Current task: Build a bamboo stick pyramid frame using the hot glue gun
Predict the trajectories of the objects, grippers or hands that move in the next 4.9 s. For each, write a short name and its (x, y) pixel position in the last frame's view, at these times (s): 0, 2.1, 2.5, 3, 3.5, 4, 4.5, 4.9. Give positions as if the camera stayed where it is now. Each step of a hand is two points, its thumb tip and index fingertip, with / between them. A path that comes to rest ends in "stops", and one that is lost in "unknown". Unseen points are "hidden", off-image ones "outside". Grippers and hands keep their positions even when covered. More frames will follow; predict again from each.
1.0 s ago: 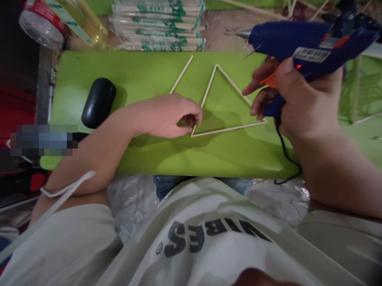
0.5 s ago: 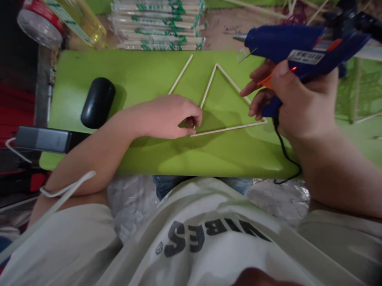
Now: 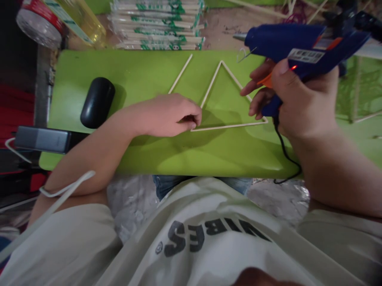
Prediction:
blue hot glue gun: (296, 52) (320, 28) (322, 64) (326, 113) (317, 119) stops
left hand: (192, 124)/(195, 129) (176, 112)/(172, 113) (186, 105)/(176, 102) (183, 116)/(176, 111) (177, 110)/(178, 111) (201, 120)/(211, 90) (202, 121)/(205, 94) (203, 120)/(206, 95)
right hand: (278, 55)/(256, 77) outside/(305, 37) (350, 51)/(326, 80) (317, 119)/(330, 119) (333, 147)/(329, 140) (255, 139)/(261, 125) (250, 141)/(256, 125) (250, 140)/(255, 125)

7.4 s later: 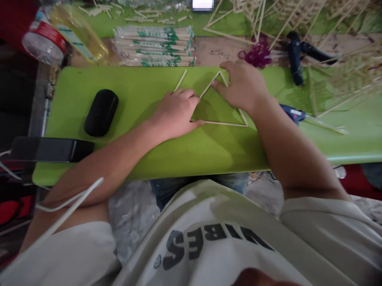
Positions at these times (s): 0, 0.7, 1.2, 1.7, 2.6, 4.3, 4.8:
bamboo stick triangle frame: (219, 106) (218, 108) (219, 107) (220, 107) (220, 108) (231, 81) (208, 5)
left hand: (200, 122)/(199, 106) (187, 119)/(185, 113) (183, 120)/(180, 116) (179, 129)/(175, 123) (181, 119)/(180, 116) (198, 82)/(198, 99) (204, 83)/(216, 79)
right hand: (207, 80)/(215, 73) (200, 120)/(193, 111) (197, 123)/(194, 120) (199, 118)/(197, 120) (200, 118)/(196, 120) (207, 100)/(222, 104) (198, 139)/(209, 110)

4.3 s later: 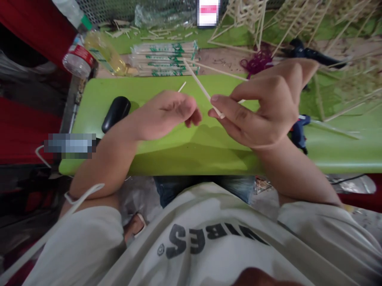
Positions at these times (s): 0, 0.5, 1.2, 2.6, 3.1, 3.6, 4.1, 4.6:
bamboo stick triangle frame: (224, 87) (202, 30) (201, 41) (185, 82) (214, 47) (199, 69) (197, 83) (199, 62)
left hand: (193, 89)/(196, 103) (201, 90)/(212, 86) (206, 90)/(208, 89) outside unknown
right hand: (202, 104)/(219, 108) (198, 139)/(209, 114) (295, 31)/(277, 45) (242, 69)/(240, 81) (272, 40)/(264, 62) (253, 55)/(253, 72) (251, 55)/(249, 76) (259, 50)/(255, 71)

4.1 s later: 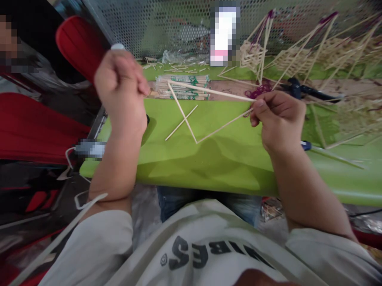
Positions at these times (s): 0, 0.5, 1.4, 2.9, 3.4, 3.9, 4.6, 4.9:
bamboo stick triangle frame: (209, 109) (211, 94) (237, 58) (220, 40) (232, 49) (257, 65) (250, 62) (250, 72)
left hand: (76, 38)/(123, 74) (192, 102)/(197, 95) (197, 103)/(190, 110) (185, 81)/(179, 93) (195, 90)/(190, 101) (204, 100)/(198, 110) (202, 99)/(193, 107) (207, 103)/(199, 110)
right hand: (252, 95)/(252, 107) (259, 91)/(257, 103) (273, 85)/(263, 96) unknown

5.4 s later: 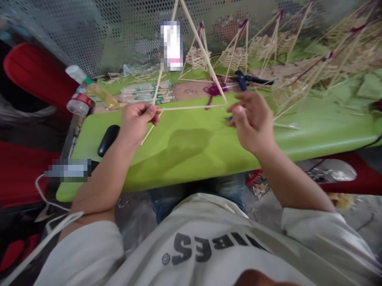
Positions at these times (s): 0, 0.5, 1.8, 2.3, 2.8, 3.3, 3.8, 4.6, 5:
bamboo stick triangle frame: (186, 70) (173, 82) (177, 123) (169, 117) (168, 116) (179, 120) (184, 135) (188, 141) (187, 140)
single bamboo stick: (152, 128) (152, 128) (152, 128) (152, 128) (152, 128) (152, 128) (147, 123) (164, 108) (160, 108)
left hand: (161, 104)/(158, 112) (143, 98)/(139, 105) (152, 101)/(147, 112) (144, 98)/(143, 108) (139, 94)/(143, 108) (147, 102)/(145, 111) (151, 127)/(147, 127) (167, 120)/(165, 122) (165, 121)/(164, 123)
right hand: (230, 101)/(226, 102) (194, 102)/(192, 112) (199, 105)/(204, 109) (196, 112)/(199, 114) (199, 113)/(200, 112) (199, 108)/(205, 108) (198, 119)/(200, 119) (202, 122)/(200, 124) (203, 123)/(199, 125)

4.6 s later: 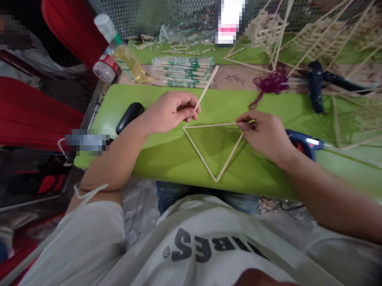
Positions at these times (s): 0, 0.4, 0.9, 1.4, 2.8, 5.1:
single bamboo stick: (201, 97) (197, 96) (200, 94) (201, 96) (189, 83) (160, 26)
left hand: (200, 113)/(197, 114) (197, 113)/(194, 115) (189, 122)/(189, 122) (187, 122)/(186, 123) (181, 114)/(182, 114) (180, 83)/(191, 83)
right hand: (240, 125)/(236, 125) (240, 126)/(234, 126) (233, 127)/(230, 125) (227, 132)/(227, 127) (228, 57)/(225, 54) (172, 76)/(192, 92)

